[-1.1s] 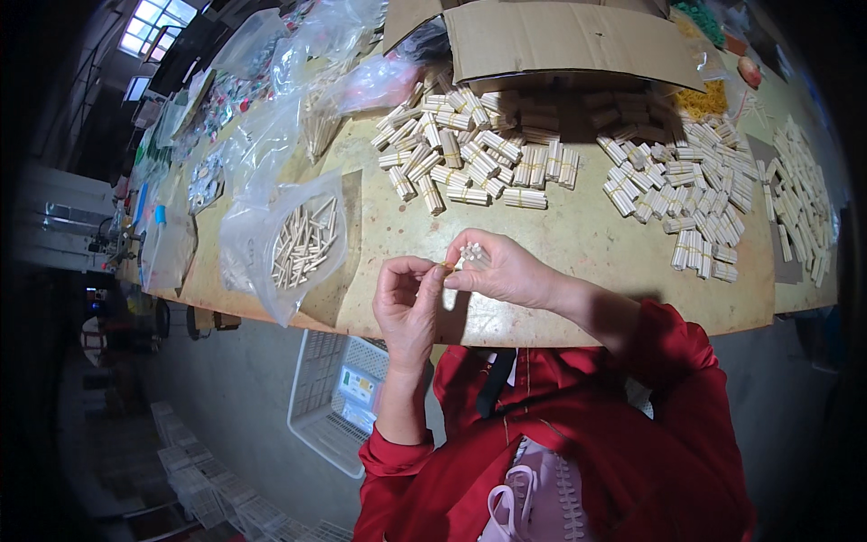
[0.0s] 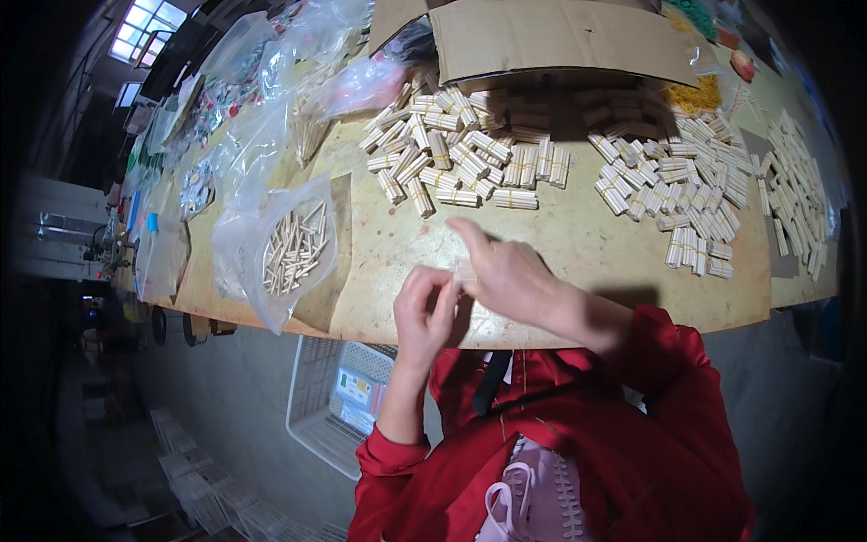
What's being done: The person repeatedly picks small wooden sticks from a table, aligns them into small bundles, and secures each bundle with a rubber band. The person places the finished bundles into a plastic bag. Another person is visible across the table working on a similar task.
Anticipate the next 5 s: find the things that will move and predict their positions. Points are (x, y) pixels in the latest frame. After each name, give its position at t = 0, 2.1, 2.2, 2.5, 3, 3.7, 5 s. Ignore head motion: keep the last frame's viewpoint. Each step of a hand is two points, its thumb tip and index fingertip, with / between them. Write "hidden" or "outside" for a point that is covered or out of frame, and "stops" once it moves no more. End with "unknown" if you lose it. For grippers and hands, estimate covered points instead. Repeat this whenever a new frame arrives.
left hand: (454, 283)/(452, 282) (473, 289)/(434, 246) (472, 288)/(434, 246) (482, 291)/(446, 246) (480, 291)/(445, 249) (447, 286)/(436, 252) (472, 295)/(429, 247)
right hand: (469, 279)/(458, 221) (445, 277)/(428, 280) (445, 275)/(427, 280) (449, 260)/(436, 279) (448, 272)/(436, 284) (447, 293)/(432, 286) (451, 269)/(431, 283)

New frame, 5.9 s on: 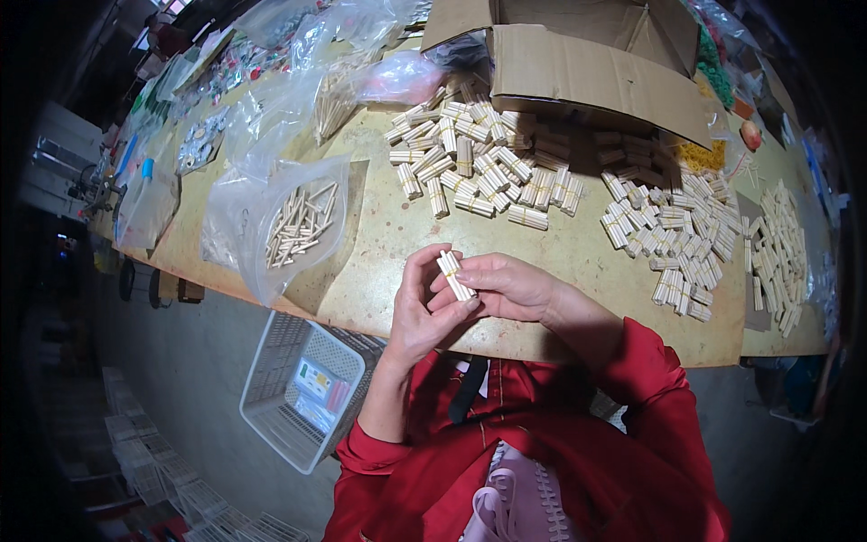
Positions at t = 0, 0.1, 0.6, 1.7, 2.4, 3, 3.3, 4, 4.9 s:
banded bundle of wooden sticks: (455, 276) (456, 279) (457, 284) (348, 285) (359, 268) (423, 269) (436, 276) (441, 264) (448, 268)
single wooden stick: hidden hidden hidden hidden (353, 213) (461, 287) (453, 289) (454, 274) (460, 275)
single wooden stick: hidden hidden hidden (320, 278) (332, 263) (387, 254) (397, 268) (404, 256) (406, 256)
left hand: (475, 302)/(448, 248) (460, 293)/(444, 250) (434, 271)/(432, 265) (326, 283)/(332, 268) (334, 269)/(338, 258) (391, 259)/(396, 246) (401, 261)/(413, 256) (407, 250)/(417, 239) (413, 251)/(431, 234)
right hand: (459, 273)/(435, 286) (460, 274)/(436, 287) (461, 271)/(441, 284) (400, 251)/(395, 246) (367, 216)/(370, 214) (480, 298)/(478, 295) (475, 299)/(475, 292) (469, 285)/(471, 283) (473, 282)/(475, 279)

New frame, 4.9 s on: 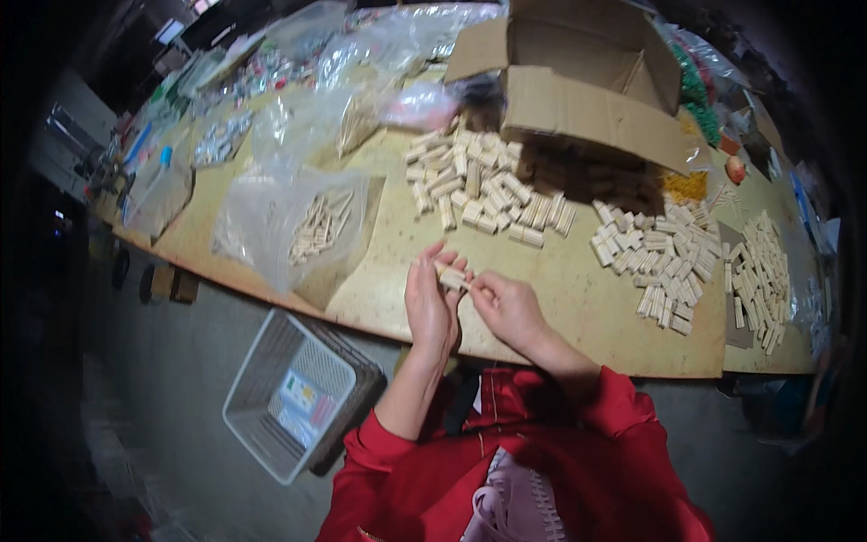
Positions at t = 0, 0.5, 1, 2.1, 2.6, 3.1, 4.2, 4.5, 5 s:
banded bundle of wooden sticks: (451, 276) (448, 278) (451, 278) (459, 281) (464, 283) (480, 260) (478, 284) (481, 288) (502, 288)
single wooden stick: (415, 262) (415, 262) (414, 261) (410, 262) (414, 241) (418, 222) hidden hidden hidden
left hand: (422, 258)/(438, 245) (421, 260)/(439, 247) (421, 260)/(442, 249) (410, 256)/(433, 243) (340, 228)/(348, 216) (431, 229)/(433, 239) (498, 310)/(480, 251) (488, 315)/(482, 261) (486, 320)/(494, 270)
right hand: (473, 290)/(475, 288) (467, 291)/(471, 288) (466, 285)/(473, 265) (458, 292)/(460, 293) (461, 292)/(464, 298) (476, 267)/(470, 272) (484, 279)/(464, 288) (472, 294)/(458, 292) (471, 307)/(452, 290)

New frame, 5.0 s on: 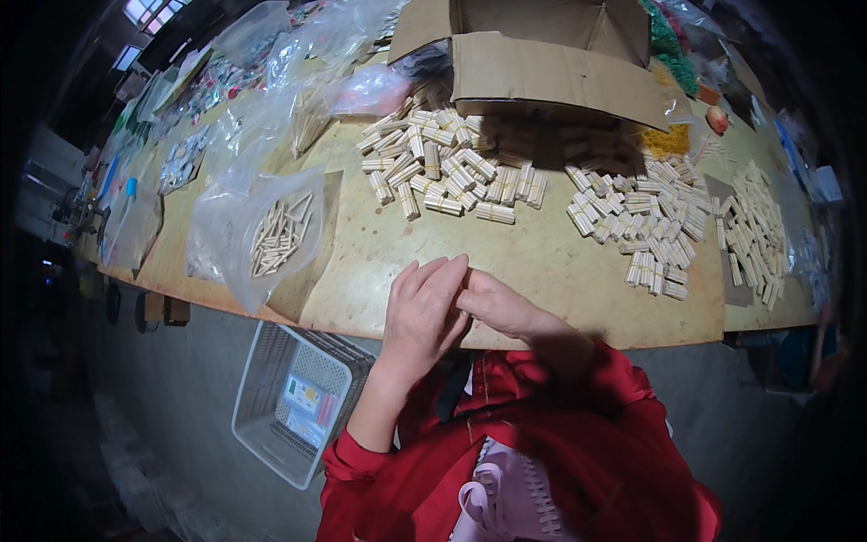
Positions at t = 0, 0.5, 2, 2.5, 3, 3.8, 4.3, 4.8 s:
banded bundle of wooden sticks: (475, 275) (498, 272) hidden hidden hidden hidden hidden hidden
left hand: (462, 310)/(462, 259) (410, 297)/(384, 259) (400, 289)/(402, 282) (406, 288)/(406, 283) (289, 254)/(277, 227) (351, 280)/(351, 277) (358, 289)/(351, 284) (360, 289)/(354, 288)
right hand: (445, 299)/(424, 282) (491, 260)/(478, 260) (664, 160)/(663, 162) (527, 277)/(527, 282) (451, 288)/(452, 286) (388, 294)/(389, 281) (268, 266)/(269, 245) (287, 248)/(284, 239)

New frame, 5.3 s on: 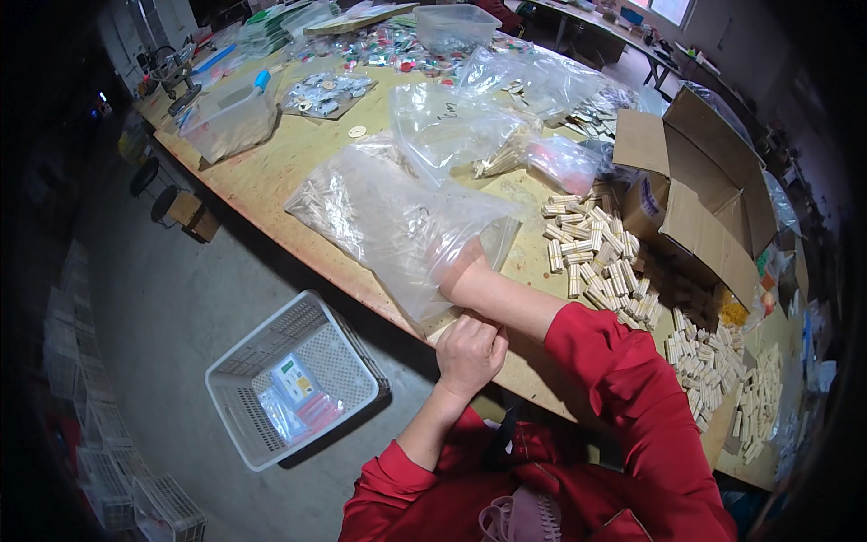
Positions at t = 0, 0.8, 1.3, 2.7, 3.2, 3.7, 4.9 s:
handful of loose wooden sticks: hidden hidden hidden (544, 323) (558, 334) (562, 337) (546, 345)
left hand: (498, 331)/(494, 329) (495, 335)/(493, 335) (488, 347)/(483, 343) (498, 293)/(518, 269) (548, 321)/(551, 305) (540, 319)/(555, 306) (510, 313)/(528, 288)
right hand: (433, 253)/(429, 239) (403, 237)/(394, 223) (394, 236)/(389, 222) (538, 299)/(530, 300) (562, 305)/(552, 303) (565, 310)/(558, 311) (538, 342)/(538, 332)

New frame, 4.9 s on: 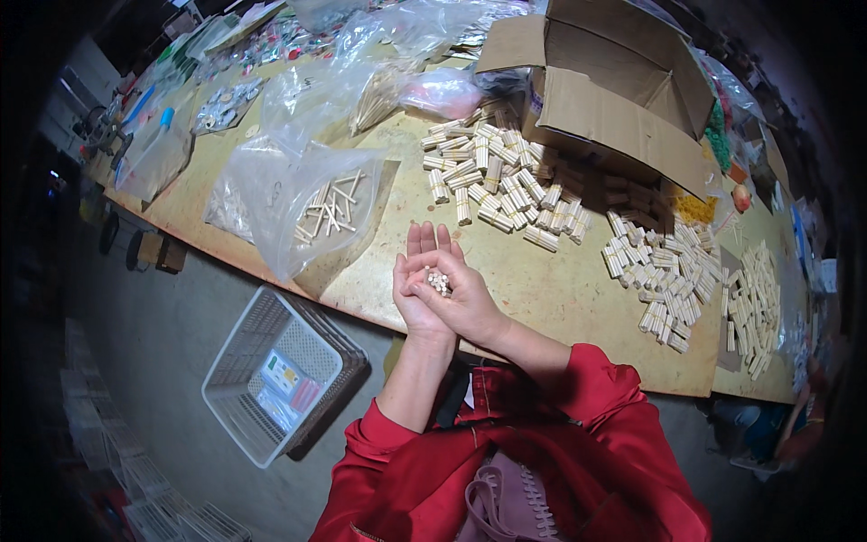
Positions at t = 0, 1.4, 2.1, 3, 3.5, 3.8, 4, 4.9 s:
handful of loose wooden sticks: (438, 282) (454, 270) (455, 298) (474, 305) (474, 263) stops
left hand: (399, 257)/(412, 227) (395, 254)/(428, 239) (467, 309)/(466, 251) (489, 315)/(494, 271) (474, 270)/(468, 234) (460, 266)/(459, 262) (455, 267)/(453, 267) (429, 260)/(435, 260)
right hand: (415, 279)/(414, 270) (441, 262)/(426, 269) (435, 290)/(421, 280) (456, 293)/(444, 283) (464, 279)/(448, 278) (460, 282)/(449, 288) stops

